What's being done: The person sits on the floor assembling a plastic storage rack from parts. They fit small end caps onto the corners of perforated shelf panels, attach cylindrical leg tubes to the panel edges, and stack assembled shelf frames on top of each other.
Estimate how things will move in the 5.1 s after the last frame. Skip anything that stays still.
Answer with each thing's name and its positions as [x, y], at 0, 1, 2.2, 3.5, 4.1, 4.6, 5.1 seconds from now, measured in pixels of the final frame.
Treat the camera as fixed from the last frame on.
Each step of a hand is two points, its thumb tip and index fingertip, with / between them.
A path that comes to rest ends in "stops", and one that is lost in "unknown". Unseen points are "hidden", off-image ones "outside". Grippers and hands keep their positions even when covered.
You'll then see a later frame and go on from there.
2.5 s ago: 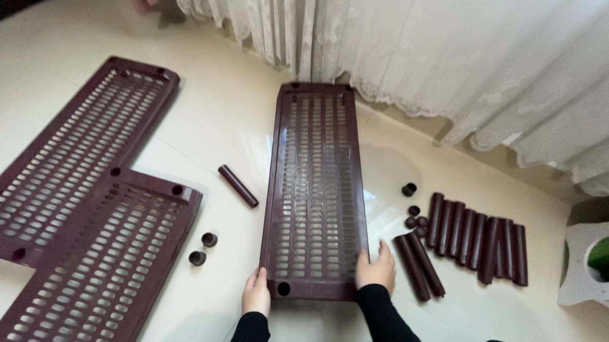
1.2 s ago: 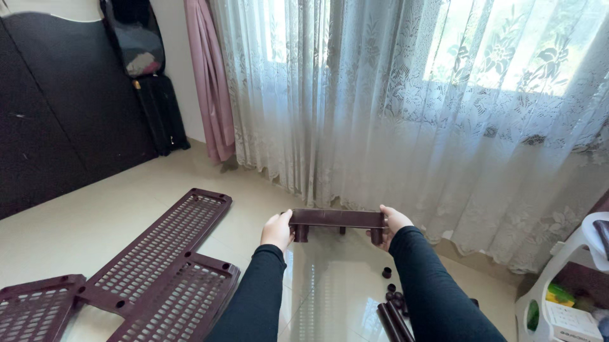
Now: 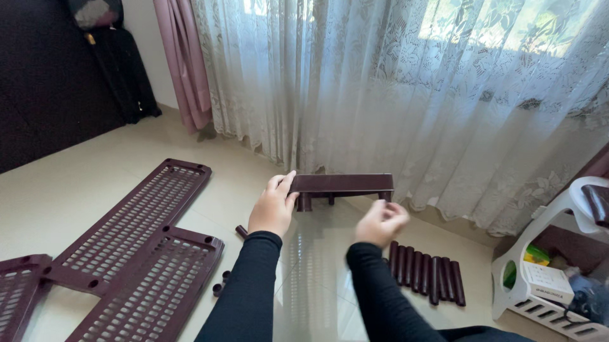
maroon perforated shelf panel: [341, 184] [343, 185] [325, 216] [320, 246] [323, 240] stops
small maroon end cap: [384, 197] [389, 201] [391, 232] [367, 260] [312, 212] [280, 275] [250, 279]
left hand: [296, 195]/[293, 173] [297, 196]/[295, 174] [290, 259]/[267, 235] [285, 255]/[290, 259] [292, 211]/[307, 209] [231, 301]/[258, 290] [228, 324]/[240, 323]
right hand: [379, 203]/[390, 206] [304, 195]/[294, 207] [396, 222]/[376, 229] [359, 254]/[368, 255] [306, 224]/[315, 207] [279, 287]/[283, 271] [251, 293]/[249, 284]

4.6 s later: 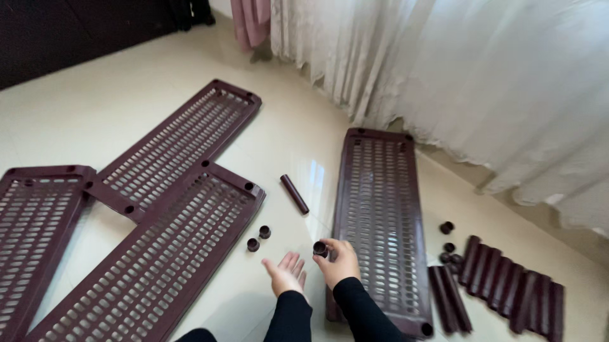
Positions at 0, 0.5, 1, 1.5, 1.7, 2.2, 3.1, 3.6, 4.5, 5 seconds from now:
maroon perforated shelf panel: [381, 223] [381, 223] [375, 207] [355, 196] [354, 194] [354, 202] [368, 218] stops
small maroon end cap: [320, 249] [285, 236] stops
left hand: [262, 258]/[292, 249] [256, 276]/[268, 275] [329, 269]/[316, 265] [319, 243]/[296, 234] [323, 241]/[303, 230] [335, 239]/[310, 225] [423, 245]/[419, 230] [411, 263]/[395, 248] [225, 215]/[226, 199] [102, 245]/[113, 224]
right hand: [316, 257]/[323, 240] [284, 252]/[283, 241] [402, 235]/[429, 229] [452, 284]/[477, 283] [466, 290]/[484, 291] [464, 274]/[489, 275] [597, 319]/[560, 292] [574, 327]/[543, 303] [416, 190]/[402, 181] [332, 173]/[321, 164]

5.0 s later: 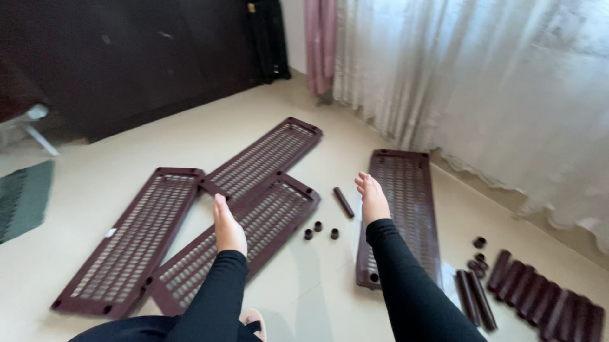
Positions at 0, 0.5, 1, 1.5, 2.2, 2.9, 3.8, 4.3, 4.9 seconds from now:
left hand: [217, 200]/[219, 195] [114, 265]/[114, 270] [41, 203]/[58, 192] [66, 301]/[69, 283] [85, 324]/[82, 317] [83, 316]/[75, 313] [184, 200]/[187, 190] [253, 109]/[262, 103] [306, 182]/[304, 178]
right hand: [369, 178]/[362, 173] [300, 197]/[291, 193] [300, 174]/[284, 174] [312, 176]/[301, 168] [298, 197]/[289, 191] [300, 183]/[292, 178] [378, 163]/[369, 154] [464, 141]/[447, 130] [498, 199]/[487, 191]

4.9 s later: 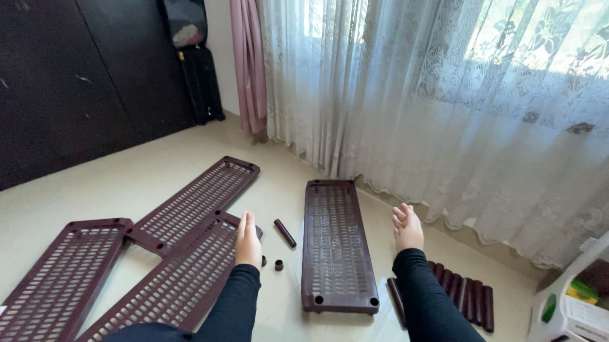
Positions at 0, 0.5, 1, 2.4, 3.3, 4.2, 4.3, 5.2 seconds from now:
maroon perforated shelf panel: [336, 239] [336, 239] [333, 237] [335, 244] [359, 225] [332, 247] [333, 251] [337, 272]
left hand: [248, 214]/[247, 211] [262, 224]/[257, 222] [300, 262]/[290, 267] [300, 279]/[292, 296] [346, 264]/[350, 272] [310, 292]/[297, 281] [309, 299]/[297, 285] [285, 341]/[289, 327]
right hand: [410, 209]/[403, 204] [409, 226]/[402, 222] [399, 274]/[398, 276] [369, 290]/[374, 294] [366, 242]/[378, 239] [321, 292]/[316, 282] [358, 261]/[360, 253] [376, 334]/[377, 327]

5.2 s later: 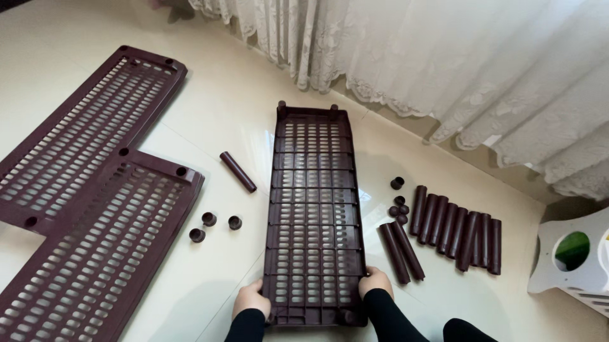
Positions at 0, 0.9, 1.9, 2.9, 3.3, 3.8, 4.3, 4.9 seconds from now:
small maroon end cap: [234, 222] [234, 222] [234, 222] [234, 222] [234, 222] [238, 221] [265, 173] [360, 181]
left hand: [261, 298]/[264, 277] [282, 226]/[257, 222] [291, 197]/[285, 194] [218, 205]/[209, 195] [233, 231]/[230, 216] [246, 231]/[239, 217] [273, 181]/[266, 165] [356, 170]/[340, 151]
right hand: [363, 275]/[363, 263] [316, 224]/[315, 216] [319, 210]/[304, 205] [343, 206]/[347, 195] [258, 215]/[255, 200] [247, 226]/[243, 210] [291, 174]/[288, 169] [359, 167]/[348, 165]

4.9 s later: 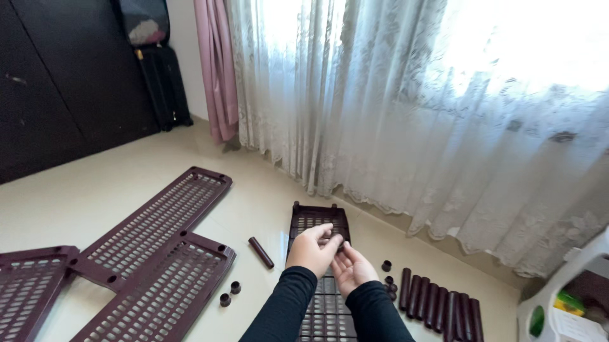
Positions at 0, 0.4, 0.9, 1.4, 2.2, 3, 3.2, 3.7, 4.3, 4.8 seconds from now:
small maroon end cap: [340, 243] [374, 253] [367, 265] [362, 316] outside outside outside outside outside outside
left hand: [338, 238]/[329, 227] [328, 239]/[327, 236] [358, 261]/[354, 248] [357, 311]/[359, 304] outside outside outside outside outside outside
right hand: [349, 244]/[341, 244] [384, 255]/[375, 252] [380, 264]/[374, 261] [375, 318]/[372, 309] outside outside outside outside outside outside

